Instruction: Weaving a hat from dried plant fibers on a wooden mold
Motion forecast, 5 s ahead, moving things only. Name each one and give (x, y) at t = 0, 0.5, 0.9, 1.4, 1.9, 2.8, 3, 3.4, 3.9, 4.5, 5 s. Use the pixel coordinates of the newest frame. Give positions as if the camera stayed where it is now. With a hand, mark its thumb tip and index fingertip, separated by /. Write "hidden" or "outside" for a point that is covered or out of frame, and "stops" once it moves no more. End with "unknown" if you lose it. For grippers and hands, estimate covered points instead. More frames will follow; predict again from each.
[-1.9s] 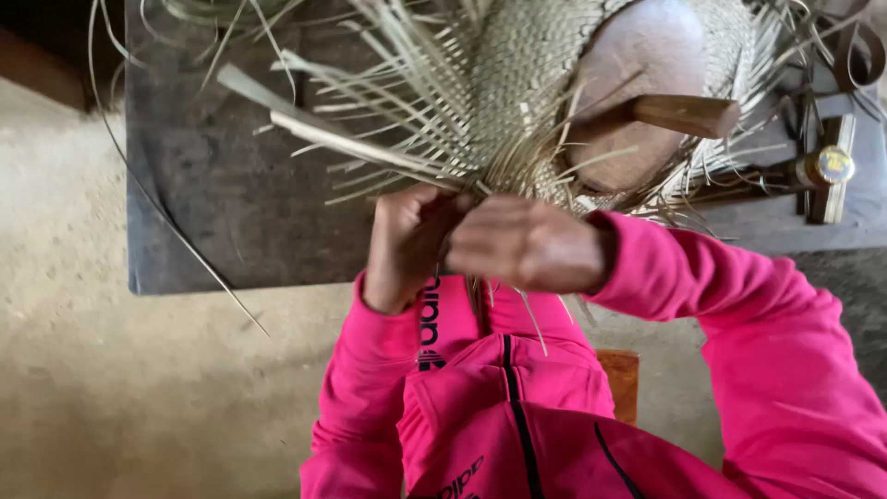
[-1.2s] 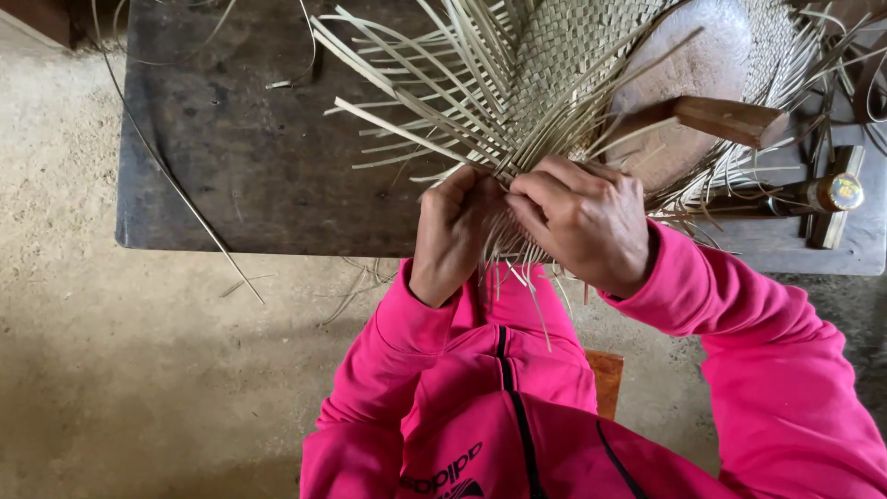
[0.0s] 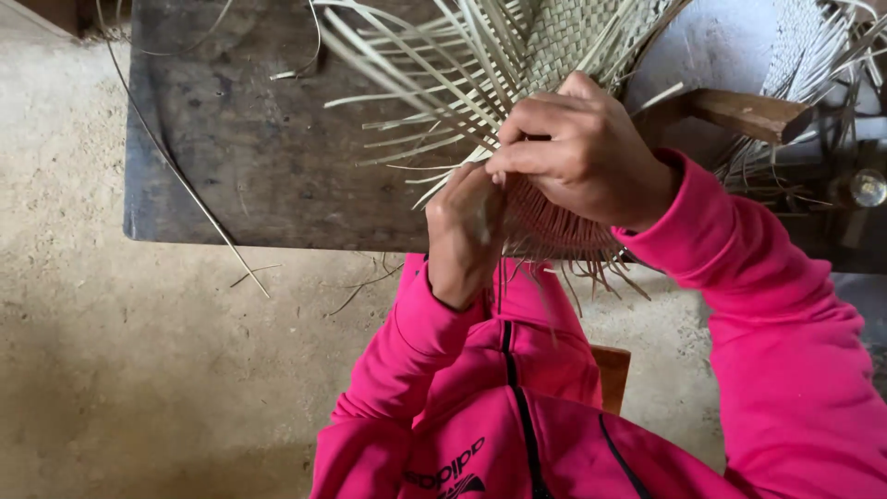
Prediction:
left hand: (506, 196)/(500, 200) (504, 177)/(511, 177) (496, 176)/(511, 168) (502, 167)/(508, 164) (506, 163)/(511, 165) (513, 162)/(514, 161) (516, 165)/(509, 155) (520, 169)/(509, 181) (497, 172)/(505, 184) (497, 173)/(502, 183) (496, 166)/(496, 187)
right hand: (505, 134)/(501, 176) (504, 151)/(501, 158) (501, 136)/(505, 156) (500, 134)/(505, 143) (495, 123)/(507, 138) (525, 115)/(515, 140) (558, 128)/(540, 140) (458, 292)/(468, 294) (524, 179)/(534, 183) (520, 169)/(526, 174) (667, 11)/(651, 53)

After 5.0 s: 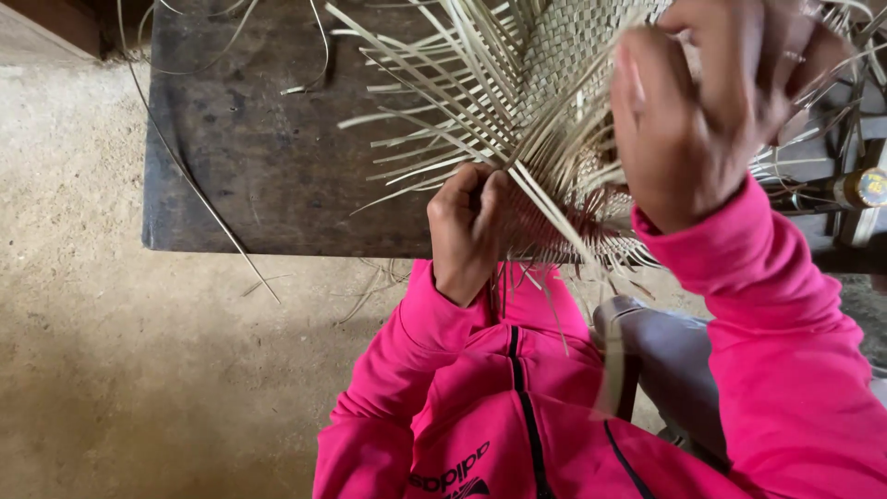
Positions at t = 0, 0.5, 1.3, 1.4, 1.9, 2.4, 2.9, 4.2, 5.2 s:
partly woven straw hat: (585, 86) (592, 70) (594, 62) (598, 64) (585, 82) (594, 60) (596, 60) (597, 86) (591, 78)
left hand: (496, 175)/(497, 196) (522, 199)/(502, 199) (501, 186)/(508, 161) (499, 192)/(507, 158) (508, 164)/(516, 181) (500, 161)/(511, 171) (491, 155)/(509, 166) (502, 165)/(496, 174) (492, 165)/(502, 170)
right hand: (657, 24)/(642, 65) (513, 136)/(500, 158) (503, 130)/(513, 140) (518, 124)/(511, 146) (534, 156)/(516, 170) (518, 117)/(516, 135) (557, 159)/(518, 169) (433, 300)/(446, 296) (513, 141)/(516, 142)

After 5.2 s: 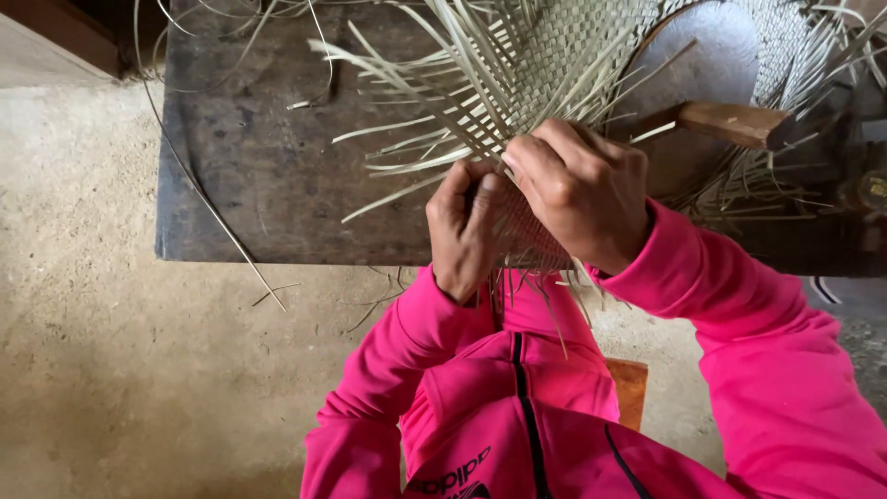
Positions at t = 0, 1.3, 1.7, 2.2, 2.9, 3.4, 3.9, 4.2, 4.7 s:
left hand: (491, 175)/(501, 180) (497, 169)/(508, 174) (501, 172)/(506, 171) (500, 160)/(515, 163) (498, 164)/(486, 204) (500, 166)/(508, 161) (499, 146)/(505, 171) (511, 161)/(506, 166) (516, 168)/(506, 152)
right hand: (510, 152)/(514, 153) (527, 167)/(513, 176) (497, 158)/(507, 135) (520, 167)/(518, 169) (501, 130)/(508, 150) (541, 181)/(530, 175) (536, 169)/(533, 180) (567, 195)/(539, 182) (526, 180)/(526, 191)

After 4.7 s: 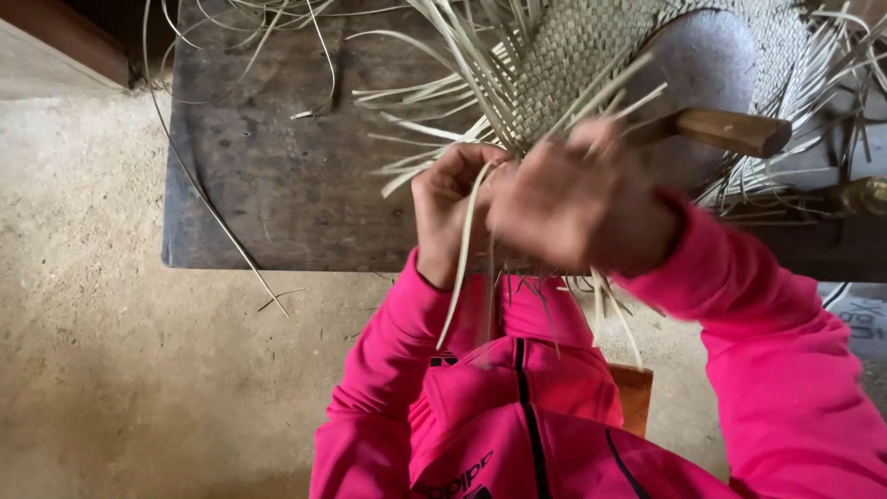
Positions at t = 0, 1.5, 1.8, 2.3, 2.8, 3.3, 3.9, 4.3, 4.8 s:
partly woven straw hat: (589, 90) (578, 99) (574, 96) (569, 88) (570, 95) (573, 92) (582, 78) (570, 87) (585, 79)
left hand: (511, 177)/(502, 161) (502, 161)/(511, 171) (492, 172)/(505, 172) (495, 173)/(503, 173) (490, 174)/(502, 187) (490, 174)/(502, 162) (491, 173)/(502, 163) (488, 162)/(500, 181) (495, 163)/(501, 178)
right hand: (520, 190)/(521, 200) (518, 195)/(516, 179) (521, 177)/(515, 179) (546, 114)/(541, 148) (508, 161)/(504, 162) (515, 180)/(501, 177) (484, 148)/(497, 153) (505, 168)/(500, 170) (461, 132)/(495, 130)

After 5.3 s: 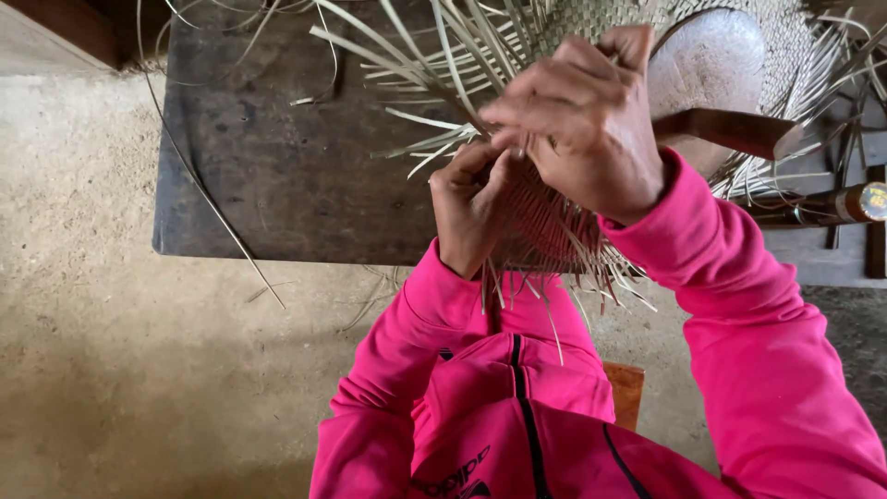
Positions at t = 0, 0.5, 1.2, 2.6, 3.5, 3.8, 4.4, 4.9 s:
partly woven straw hat: (610, 69) (605, 72) (603, 91) (585, 124) (586, 135) (628, 100) (597, 104) (583, 122)
oval wooden mold with handle: (697, 100) (697, 100) (697, 100) (681, 123) (694, 126) (685, 109) stops
left hand: (508, 153)/(519, 153) (511, 154)/(514, 179) (526, 144)/(530, 143) (515, 210)/(517, 219) (517, 195)/(506, 199) (522, 202)/(513, 211) (493, 210)/(486, 227) (514, 209)/(502, 201)
right hand: (474, 122)/(482, 109) (485, 55)/(489, 97) (884, 156)/(838, 116) (735, 253)/(782, 234) (781, 262)/(738, 261) (554, 185)/(534, 168) (483, 290)/(493, 299) (464, 300)/(466, 303)

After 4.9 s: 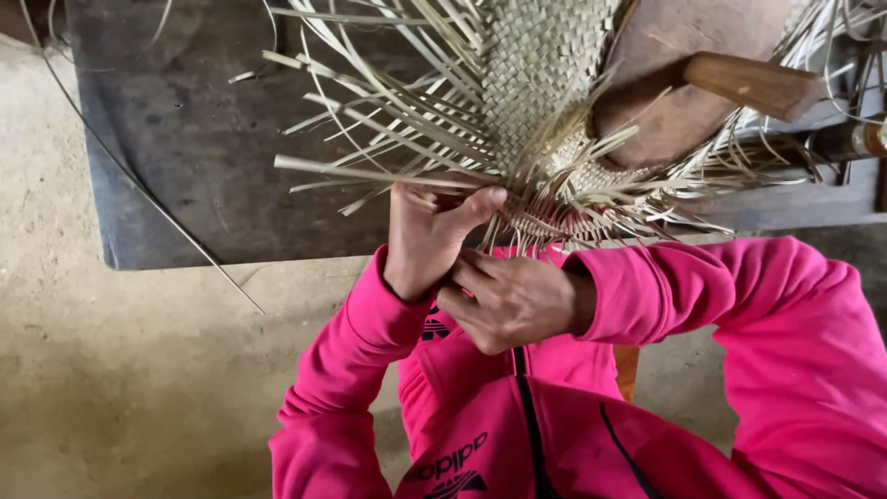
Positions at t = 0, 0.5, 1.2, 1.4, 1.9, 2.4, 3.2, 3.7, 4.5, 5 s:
partly woven straw hat: (575, 83) (572, 81) (563, 99) (562, 99) (551, 85) (555, 88) (551, 84) (547, 79) stops
left hand: (503, 192)/(489, 182) (502, 202)/(497, 198) (493, 199)/(502, 205) (488, 201)/(498, 207) (489, 201)/(496, 197) (487, 204)/(493, 202) (492, 210)/(488, 194) (489, 193)/(499, 183) (485, 194)/(498, 193) (493, 192)/(498, 182)
right hand: (458, 300)/(461, 300) (467, 331)/(473, 334) (503, 212)/(514, 212) (509, 205)/(525, 213) (570, 84)/(565, 123) (491, 161)/(477, 172) (485, 158)/(479, 185) (506, 189)/(506, 201) (507, 165)/(488, 184) (476, 165)/(482, 162)

